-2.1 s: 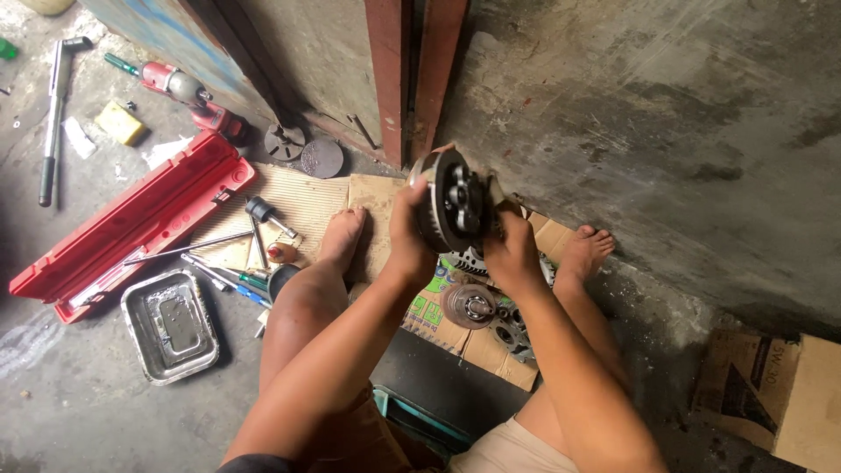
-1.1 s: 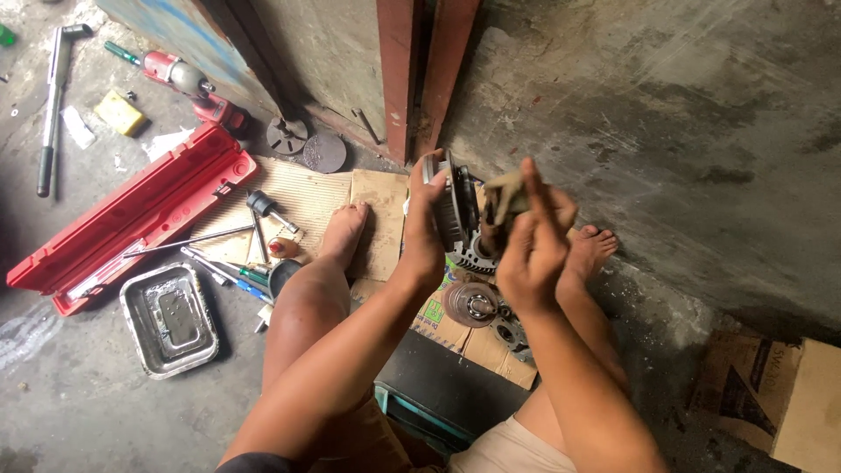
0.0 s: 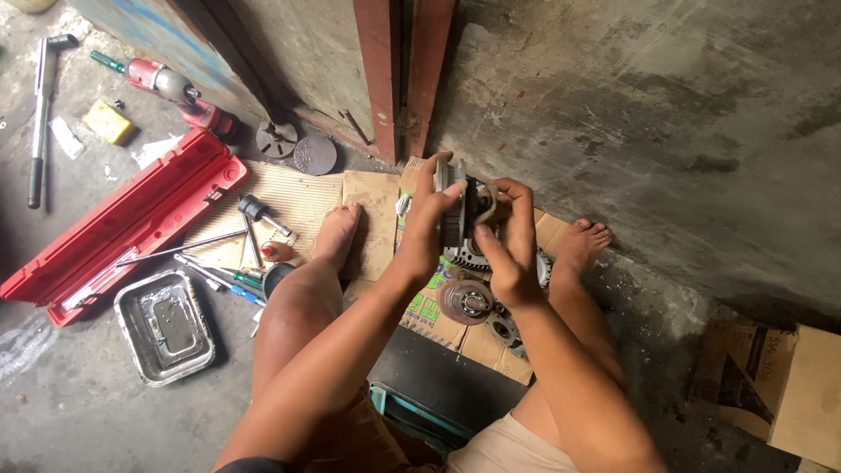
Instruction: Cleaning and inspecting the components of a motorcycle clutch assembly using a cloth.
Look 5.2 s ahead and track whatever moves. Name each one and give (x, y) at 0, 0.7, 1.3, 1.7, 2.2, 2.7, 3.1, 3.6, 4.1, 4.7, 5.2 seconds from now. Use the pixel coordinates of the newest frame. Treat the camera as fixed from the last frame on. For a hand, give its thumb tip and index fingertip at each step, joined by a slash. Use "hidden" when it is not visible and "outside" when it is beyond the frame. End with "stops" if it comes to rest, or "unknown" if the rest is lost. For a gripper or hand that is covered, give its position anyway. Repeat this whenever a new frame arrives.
round metal clutch hub assembly: (455, 208) (447, 202) (447, 204) (439, 201) (432, 203) (439, 214) (428, 203) (426, 220) (447, 200) (466, 210) (479, 230)
dirty olive-brown cloth: (485, 204) (514, 184) (480, 201) (469, 209) (460, 209) (465, 221) (458, 222) (453, 229) (473, 226) (494, 212) (554, 201)
left hand: (455, 190)/(447, 154) (436, 176)/(437, 152) (434, 177)/(428, 149) (431, 178)/(426, 143) (424, 177)/(427, 156) (418, 170)/(435, 183) (439, 197)/(414, 136) (414, 178)/(415, 178) (462, 205)/(439, 132) (472, 189)/(449, 153) (512, 290)/(467, 175)
right hand: (475, 228)/(484, 184) (531, 185)/(545, 165) (464, 220)/(471, 187) (447, 237)/(458, 217) (447, 242)/(452, 211) (446, 254)/(446, 214) (483, 249)/(443, 200) (443, 247)/(429, 214) (516, 248)/(463, 208) (498, 194)/(482, 219) (585, 219)/(559, 221)

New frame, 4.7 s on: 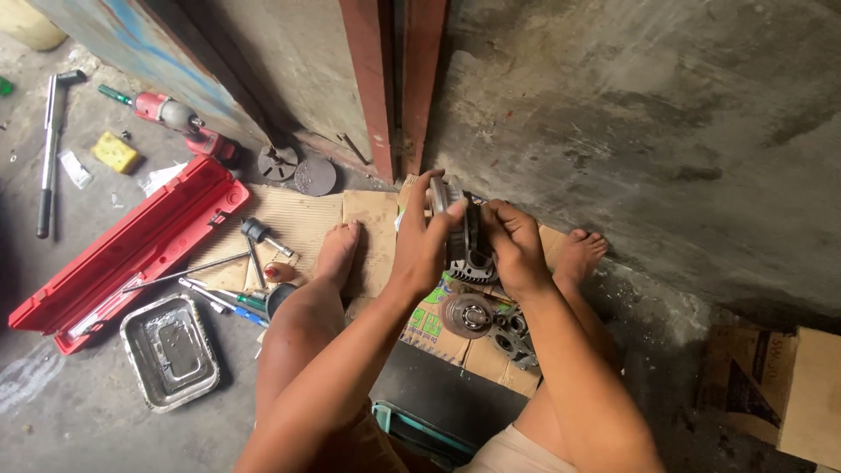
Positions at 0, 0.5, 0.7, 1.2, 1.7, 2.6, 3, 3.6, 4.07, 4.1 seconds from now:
round metal clutch hub assembly: (457, 225) (465, 245) (464, 245) (481, 259) (481, 263) (465, 242) (473, 259) (470, 271) (467, 262) (465, 263)
dirty olive-brown cloth: (484, 226) (539, 214) (523, 254) (504, 212) (508, 229) (527, 223) (507, 231) (506, 250) (506, 239) (508, 242)
left hand: (461, 205)/(440, 170) (499, 301)/(451, 194) (506, 293)/(445, 188) (504, 303)/(492, 193) (497, 293)/(496, 199) (490, 291)/(443, 156) (470, 307)/(484, 213) (459, 297)/(488, 242) (453, 276)/(482, 232) (448, 273)/(480, 231)
right hand: (487, 209)/(473, 233) (568, 231)/(545, 233) (519, 279)/(524, 265) (488, 247)/(506, 233) (480, 241)/(517, 233) (562, 214)/(573, 221) (534, 238)/(539, 233) (508, 283)/(482, 259) (508, 254)/(485, 236) (506, 251)/(485, 232)

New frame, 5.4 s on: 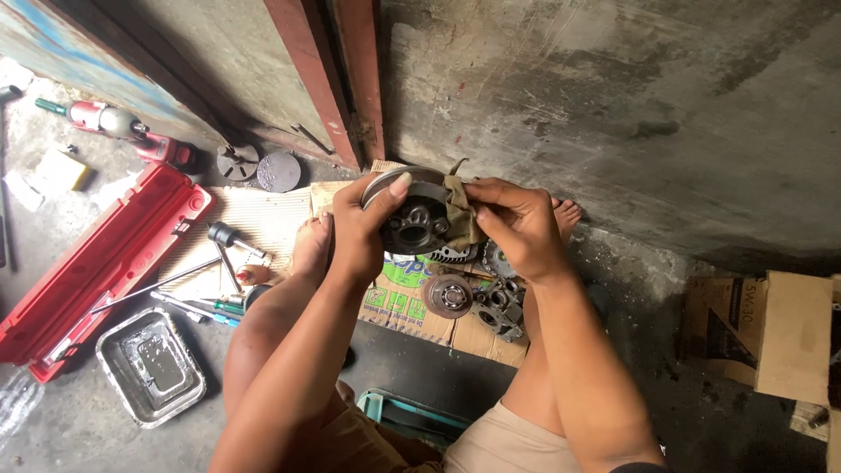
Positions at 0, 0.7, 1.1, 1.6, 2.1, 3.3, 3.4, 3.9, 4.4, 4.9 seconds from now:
round metal clutch hub assembly: (413, 212) (405, 205) (406, 181) (417, 212) (405, 184) (427, 181) (433, 187) (418, 213) (408, 192) (425, 226)
dirty olive-brown cloth: (459, 208) (452, 203) (452, 209) (449, 203) (444, 204) (464, 189) (472, 189) (447, 192) (446, 193) (451, 205)
left hand: (413, 182)/(412, 194) (405, 180)/(402, 184) (370, 156)/(395, 148) (444, 192)/(431, 192) (362, 155)/(391, 154) (396, 153)/(412, 159) (415, 166)/(419, 180) (425, 169)/(419, 198) (359, 173)/(389, 160) (443, 196)/(421, 216)
right hand: (479, 210)/(464, 191) (451, 199)/(451, 193) (452, 194)/(447, 199) (459, 193)/(450, 192) (451, 198)/(441, 195) (469, 187)/(461, 180) (477, 182)/(469, 175) (458, 192)/(449, 187) (455, 191)/(451, 185) (457, 202)/(447, 191)

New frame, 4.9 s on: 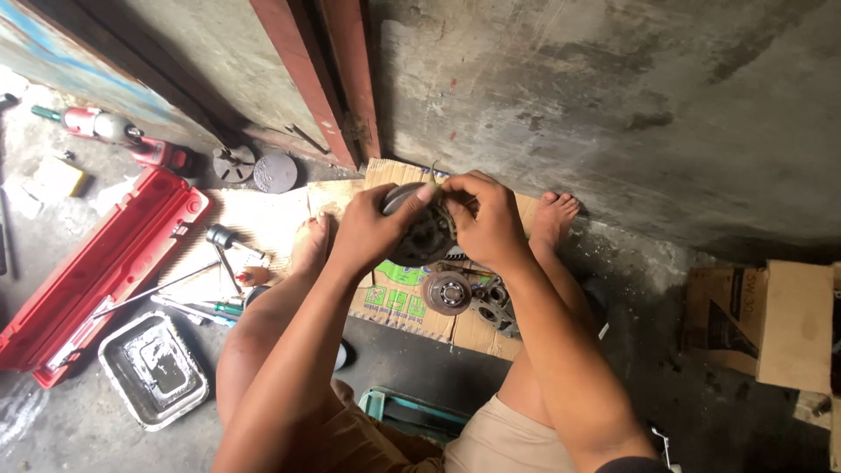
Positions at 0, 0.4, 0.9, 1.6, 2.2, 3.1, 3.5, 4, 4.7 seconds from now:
round metal clutch hub assembly: (419, 225) (401, 205) (414, 195) (395, 202) (420, 223) (397, 193) (423, 229) (383, 191) (422, 215)
dirty olive-brown cloth: (445, 204) (434, 189) (450, 193) (429, 198) (443, 200) (436, 189) (444, 202) (426, 201) (449, 193)
left hand: (436, 195)/(415, 215) (395, 161)/(394, 191) (384, 169)/(394, 180) (361, 164)/(376, 183) (421, 184)/(416, 198) (355, 168)/(372, 168) (440, 191)/(426, 215) (340, 155)/(363, 165) (411, 177)/(409, 191)
right hand: (451, 200)/(441, 190) (443, 189)/(434, 182) (456, 188)/(448, 178) (436, 197)/(427, 186) (453, 193)/(440, 184) (439, 188)/(432, 180) (450, 199)/(438, 188) (427, 195)/(420, 183) (456, 186)/(447, 180)

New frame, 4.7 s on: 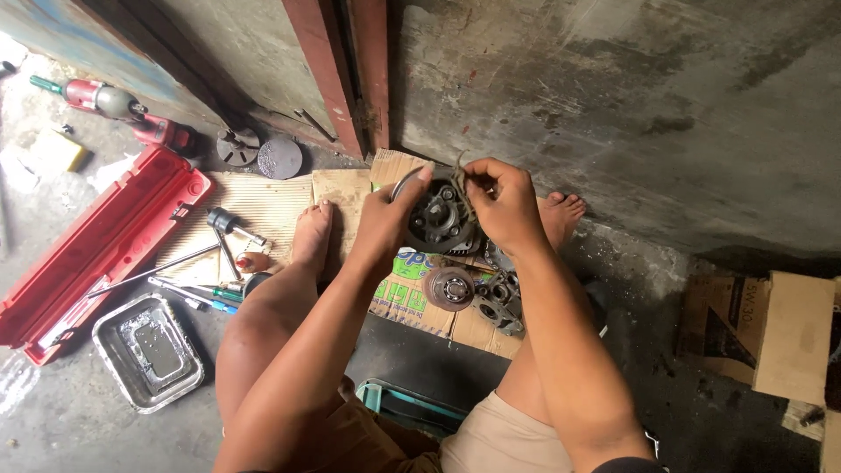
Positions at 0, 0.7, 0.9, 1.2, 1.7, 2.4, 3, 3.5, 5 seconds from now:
round metal clutch hub assembly: (435, 212) (428, 176) (436, 201) (428, 209) (399, 178) (399, 174) (415, 183) (416, 188) (397, 177)
dirty olive-brown cloth: (463, 191) (466, 187) (469, 187) (457, 191) (436, 199) (424, 170) (438, 179) (442, 182) (407, 189)
left hand: (427, 172)/(422, 186) (414, 155)/(407, 155) (443, 172)/(431, 190) (442, 170)/(430, 190) (356, 140)/(378, 153) (372, 144)/(391, 158) (398, 146)/(411, 175) (411, 153)/(414, 174) (382, 137)/(394, 163)
right hand: (470, 184)/(461, 177) (472, 178)/(464, 167) (479, 179)/(467, 169) (469, 184)/(458, 174) (440, 193)/(435, 186) (429, 185)/(433, 156) (434, 177)/(446, 170) (432, 183)/(451, 178) (407, 207)/(408, 187)

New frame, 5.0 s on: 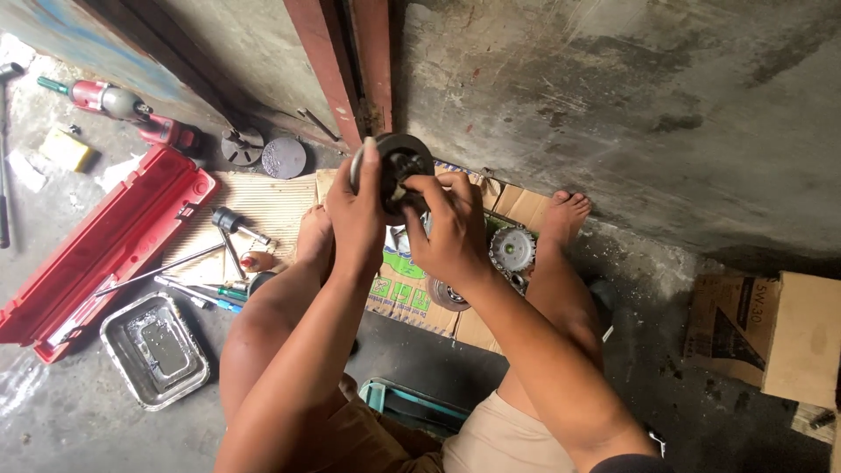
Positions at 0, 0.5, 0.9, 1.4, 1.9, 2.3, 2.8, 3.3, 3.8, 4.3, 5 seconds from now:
round metal clutch hub assembly: (394, 177) (397, 188) (398, 179) (393, 180) (398, 194) (397, 187) (384, 184) (385, 178) (387, 190) (422, 173) (395, 197)
dirty olive-brown cloth: (405, 189) (408, 189) (449, 159) (400, 198) (407, 194) (453, 163) (400, 204) (403, 203) (403, 210) (455, 172) (421, 198)
left hand: (378, 138)/(391, 163) (380, 142)/(390, 175) (362, 140)/(383, 164) (383, 139)/(388, 169) (389, 146)/(393, 178) (381, 138)/(388, 173) (382, 147)/(373, 171) (394, 157)/(376, 163) (387, 150)/(379, 177) (427, 183)/(396, 146) (365, 164)/(380, 153)
right hand: (406, 207)/(406, 187) (401, 203)/(423, 183) (468, 163)/(479, 149) (396, 218)/(406, 199) (408, 210)/(411, 213) (457, 172)/(448, 179) (400, 220)/(402, 222) (398, 234)/(397, 214) (413, 220)/(406, 204) (435, 195)/(444, 200) (407, 216)/(422, 224)

